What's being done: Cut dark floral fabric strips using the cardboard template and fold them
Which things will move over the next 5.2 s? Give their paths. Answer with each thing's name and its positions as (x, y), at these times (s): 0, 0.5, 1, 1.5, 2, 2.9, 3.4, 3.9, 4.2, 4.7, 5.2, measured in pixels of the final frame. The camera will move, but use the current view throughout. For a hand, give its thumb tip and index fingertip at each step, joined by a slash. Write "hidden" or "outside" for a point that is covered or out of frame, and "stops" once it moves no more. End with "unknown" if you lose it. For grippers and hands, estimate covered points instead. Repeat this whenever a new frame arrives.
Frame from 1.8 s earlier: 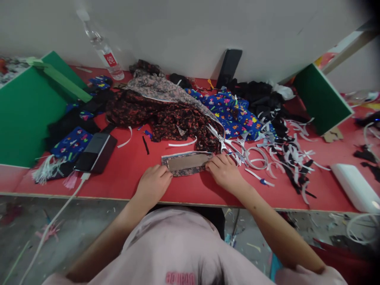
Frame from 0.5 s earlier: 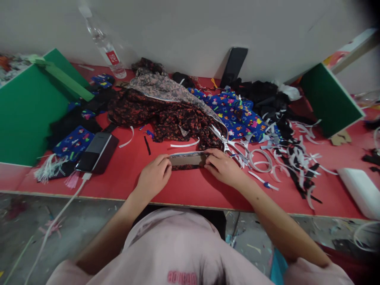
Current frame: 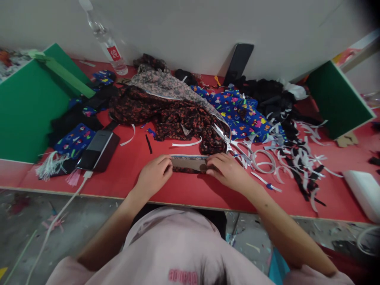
left hand: (170, 167)/(172, 169) (173, 184)/(172, 173) (178, 183)/(177, 174) (176, 174)/(177, 174) (175, 169)/(176, 171) (169, 164)/(170, 165) (201, 211)/(206, 184) (181, 194)/(183, 169) (178, 181)/(174, 157) (202, 167)/(202, 152) (201, 167)/(204, 153)
right hand: (207, 171)/(208, 168) (208, 177)/(208, 173) (207, 174)/(206, 174) (207, 172)/(206, 173) (207, 169)/(207, 171) (206, 169)/(207, 172) (206, 169)/(207, 172) (206, 169)/(206, 172) (206, 169)/(206, 172) (206, 169)/(206, 172) (218, 172)/(219, 168)

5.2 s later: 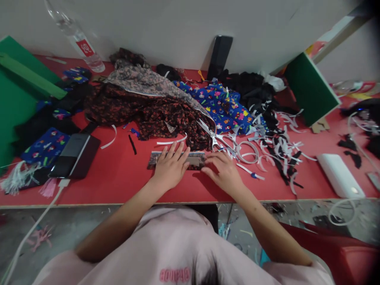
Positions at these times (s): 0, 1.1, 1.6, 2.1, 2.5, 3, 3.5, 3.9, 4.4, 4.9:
dark floral fabric strip with cardboard template: (179, 160) (177, 159) (179, 160) (178, 161) (178, 159) (179, 154) (189, 159) (185, 164) (180, 166) (181, 166)
left hand: (188, 163)/(190, 149) (189, 163)/(191, 149) (183, 162)/(182, 145) (176, 179)/(175, 159) (171, 173)/(177, 162) (170, 156)/(177, 154) (173, 155)/(176, 154) (179, 148)/(183, 150) (166, 166)/(177, 160) (179, 181)/(184, 161)
right hand: (204, 167)/(205, 163) (197, 181)/(191, 170) (199, 185)/(195, 168) (188, 186)/(183, 168) (189, 170)/(184, 164) (193, 153)/(186, 146) (207, 161)/(203, 159) (193, 186)/(184, 179) (179, 195)/(180, 181) (248, 147)/(244, 145)

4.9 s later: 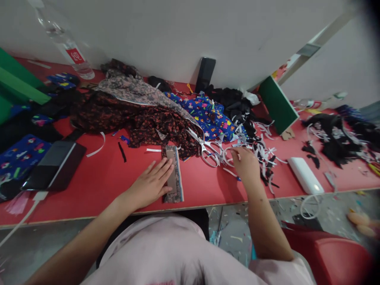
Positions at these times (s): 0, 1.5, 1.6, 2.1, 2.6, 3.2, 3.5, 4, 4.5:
thin roll of white double-sided tape: (232, 157) (204, 189) (196, 197) (189, 201) (191, 202) stops
left hand: (170, 187)/(175, 168) (163, 175)/(168, 172) (164, 181)/(170, 179) (164, 188)/(173, 183) (163, 191)/(172, 184) (164, 192)/(172, 185) (164, 192)/(173, 185) (164, 192)/(173, 185) (171, 189)/(172, 184)
right hand: (232, 153)/(229, 151) (195, 187)/(196, 191) (188, 196)/(191, 200) (173, 190)/(175, 194) (175, 190)/(177, 194) (178, 189)/(182, 195) stops

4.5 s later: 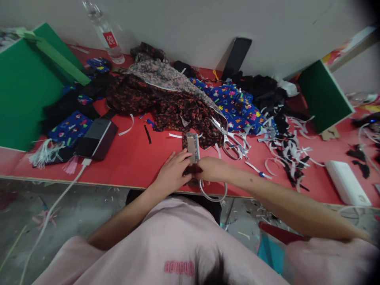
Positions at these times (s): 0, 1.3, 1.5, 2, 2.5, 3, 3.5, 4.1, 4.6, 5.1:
thin roll of white double-sided tape: (213, 187) (219, 197) (216, 202) (234, 184) (252, 167) (269, 151) (261, 151) stops
left hand: (191, 174)/(192, 169) (193, 173)/(191, 152) (194, 174)/(189, 150) (194, 174)/(188, 151) (194, 173)/(187, 152) (182, 158)/(186, 152) (188, 159)/(191, 152) (188, 164)/(201, 166) (191, 163)/(198, 165) (194, 168)/(201, 159)
right hand: (198, 176)/(201, 182) (210, 177)/(209, 175) (211, 182)/(207, 180) (208, 191)/(205, 187) (209, 200)/(206, 195) (265, 155)/(266, 151) (199, 176)/(193, 170) (204, 180)/(198, 177) (204, 174)/(200, 175) (203, 173)/(210, 157)

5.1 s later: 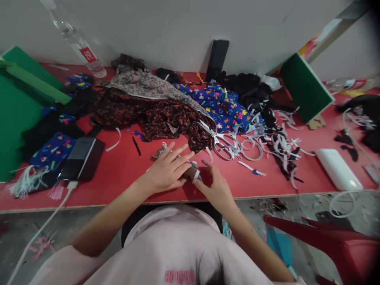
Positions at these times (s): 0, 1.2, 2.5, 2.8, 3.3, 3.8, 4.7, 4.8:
dark floral fabric strip with cardboard template: (179, 164) (180, 177) (194, 156) (191, 159) stops
left hand: (186, 176)/(192, 166) (192, 163)/(194, 158) (193, 169)/(200, 165) (195, 167)/(200, 155) stops
right hand: (196, 180)/(202, 162) (204, 163)/(204, 150) (201, 160)/(207, 150) (202, 157)/(208, 146) (202, 156)/(209, 147) (202, 155)/(208, 145) stops

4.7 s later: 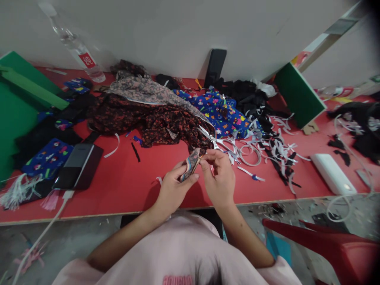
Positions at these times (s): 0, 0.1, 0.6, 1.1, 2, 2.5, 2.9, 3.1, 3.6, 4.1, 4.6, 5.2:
dark floral fabric strip with cardboard template: (191, 165) (191, 166) (191, 167) (190, 168) (191, 167) (190, 169) (190, 168) (188, 167) (189, 167) (190, 167) (183, 181) (189, 184)
left hand: (198, 175)/(201, 162) (198, 174)/(201, 162) (198, 175)/(201, 163) (197, 175)/(200, 163) (199, 174)/(201, 161) (198, 175)/(199, 161) (199, 175)/(200, 161) (197, 173)/(198, 159) (194, 174)/(199, 163) (197, 174)/(202, 163) (189, 166)/(191, 157) (195, 170)/(199, 161)
right hand: (204, 162)/(206, 153) (204, 162)/(206, 153) (203, 162)/(205, 156) (203, 162)/(203, 156) (204, 163)/(206, 156) (203, 163)/(203, 156) (204, 163)/(203, 157) (203, 164)/(203, 158) (202, 165)/(210, 157) (203, 165)/(213, 161) (215, 164)/(221, 160) (209, 161)/(206, 166)

